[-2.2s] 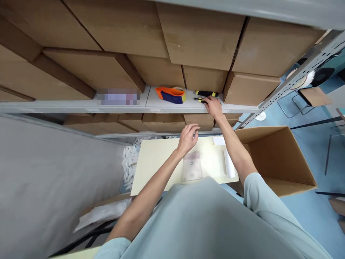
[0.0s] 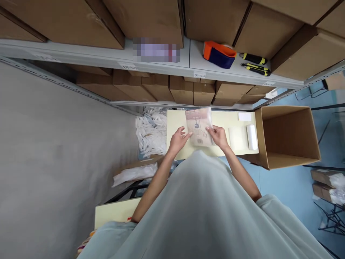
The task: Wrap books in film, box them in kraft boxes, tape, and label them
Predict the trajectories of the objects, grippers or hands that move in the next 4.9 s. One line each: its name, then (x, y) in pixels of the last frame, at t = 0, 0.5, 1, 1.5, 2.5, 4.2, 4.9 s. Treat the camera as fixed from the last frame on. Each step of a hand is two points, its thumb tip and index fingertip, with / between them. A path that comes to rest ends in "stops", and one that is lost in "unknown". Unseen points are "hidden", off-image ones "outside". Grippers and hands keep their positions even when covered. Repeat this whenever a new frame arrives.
cream book with red band: (198, 127) (202, 119) (208, 124) (213, 123) (209, 121) (181, 121) (182, 121)
translucent film sheet: (201, 127) (201, 119) (205, 124) (212, 126) (211, 122) (182, 121) (182, 121)
left hand: (194, 131)/(189, 130) (199, 120)/(198, 128) (196, 117)/(198, 122) (209, 120)/(208, 128) (201, 129)/(195, 124) (175, 123)/(173, 121) (161, 216)/(151, 212)
right hand: (206, 126)/(206, 133) (204, 134)/(202, 126) (219, 125)/(216, 123) (213, 132)/(214, 121) (221, 124)/(218, 125) unknown

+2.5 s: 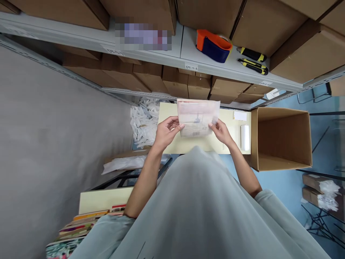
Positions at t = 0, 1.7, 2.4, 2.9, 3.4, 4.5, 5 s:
cream book with red band: (197, 119) (174, 116) (174, 113) stops
translucent film sheet: (199, 119) (175, 115) (174, 112) stops
small kraft box with white label: hidden hidden outside outside outside outside (199, 189)
left hand: (186, 126)/(181, 120) (166, 117)/(165, 114) (138, 211)/(128, 206) outside outside outside (150, 195)/(144, 183)

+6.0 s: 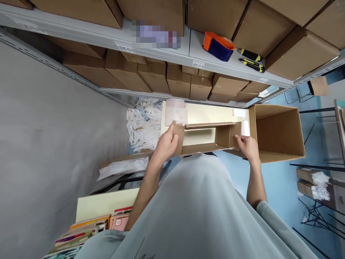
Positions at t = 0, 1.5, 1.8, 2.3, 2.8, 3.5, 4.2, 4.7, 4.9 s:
small kraft box with white label: (207, 137) (212, 129) (209, 129) (209, 132) (210, 128) (204, 140) (206, 139) (210, 133) (211, 127)
left hand: (177, 133)/(177, 122) (179, 111)/(179, 111) (170, 108)/(170, 110) (171, 112)/(169, 105) (190, 118)/(178, 106) (183, 121)/(173, 116) (201, 132)/(208, 127) (197, 125)/(189, 110) (179, 122)/(168, 112)
right hand: (235, 134)/(242, 146) (233, 117)/(230, 119) (229, 119)/(227, 122) (230, 121)/(229, 123) (232, 119)/(230, 121) (234, 134)/(229, 134) (233, 133)/(229, 131) (234, 121)/(231, 122) (232, 117)/(231, 118)

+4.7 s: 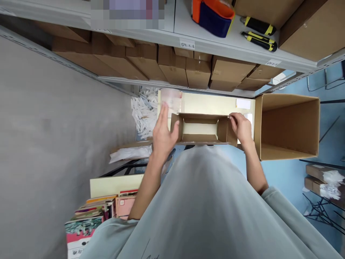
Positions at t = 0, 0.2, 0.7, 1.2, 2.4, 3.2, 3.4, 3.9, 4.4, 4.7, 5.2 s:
small kraft box with white label: (203, 129) (206, 122) (207, 124) (209, 124) (201, 134) (214, 124) (215, 122) (216, 124) (222, 104) (217, 109) (209, 108)
clear tape strip: hidden hidden hidden hidden hidden hidden hidden hidden (203, 118) (200, 126) (200, 126)
left hand: (182, 123)/(173, 105) (162, 118)/(151, 106) (175, 102)/(172, 95) (129, 91)/(129, 93) (160, 125)/(162, 128) (179, 131)/(181, 133) (190, 125)/(190, 125) (197, 121)/(193, 119) (199, 116)/(194, 112) (198, 121)/(194, 126) (195, 123)/(191, 126)
right hand: (230, 117)/(227, 117) (229, 111)/(228, 113) (228, 114)/(227, 115) (227, 115)/(227, 117) (223, 123)/(223, 124) (243, 125)/(241, 124) (243, 128)/(243, 126) (243, 125)/(237, 120) (252, 122)/(246, 110) (236, 129)/(232, 120) (254, 60)/(252, 53)

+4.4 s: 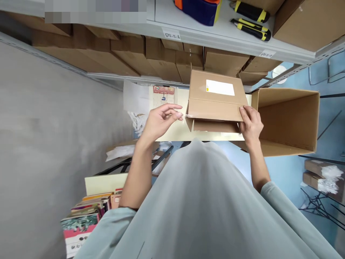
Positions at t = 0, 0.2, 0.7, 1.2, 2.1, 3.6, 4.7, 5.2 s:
yellow and black utility knife: (252, 30) (252, 30) (252, 30) (217, 78) (185, 123) hidden (256, 28) (256, 28)
small kraft box with white label: (216, 101) (212, 105) (203, 106) stops
clear tape strip: (190, 116) (191, 124) (191, 123) (190, 126) hidden (222, 141) (201, 116) (183, 115)
left hand: (184, 113)/(181, 110) (188, 119)/(185, 124) (185, 120)/(182, 124) (180, 123)/(177, 128) (180, 133)/(180, 135) (211, 146)/(216, 145) (195, 104)/(180, 111) (164, 117)/(160, 116)
right hand: (245, 119)/(238, 106) (229, 126)/(225, 117) (246, 52)/(245, 44) unknown

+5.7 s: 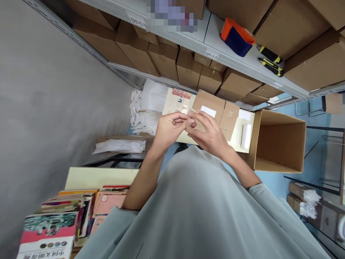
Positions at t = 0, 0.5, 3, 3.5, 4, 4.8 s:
small kraft box with white label: (215, 115) (215, 115) (215, 115) (215, 115) (213, 117) (221, 125)
clear tape strip: (190, 115) (179, 129) (73, 86) hidden hidden hidden
left hand: (198, 119)/(190, 122) (176, 128)/(181, 128) (45, 76)/(40, 70) (71, 56)/(94, 74) (192, 125)/(191, 124) (193, 111)/(190, 114)
right hand: (186, 138)/(180, 133) (178, 130)/(177, 131) (100, 111)/(101, 114) (201, 134)/(202, 138) (230, 136)/(231, 137) (254, 136)/(254, 140)

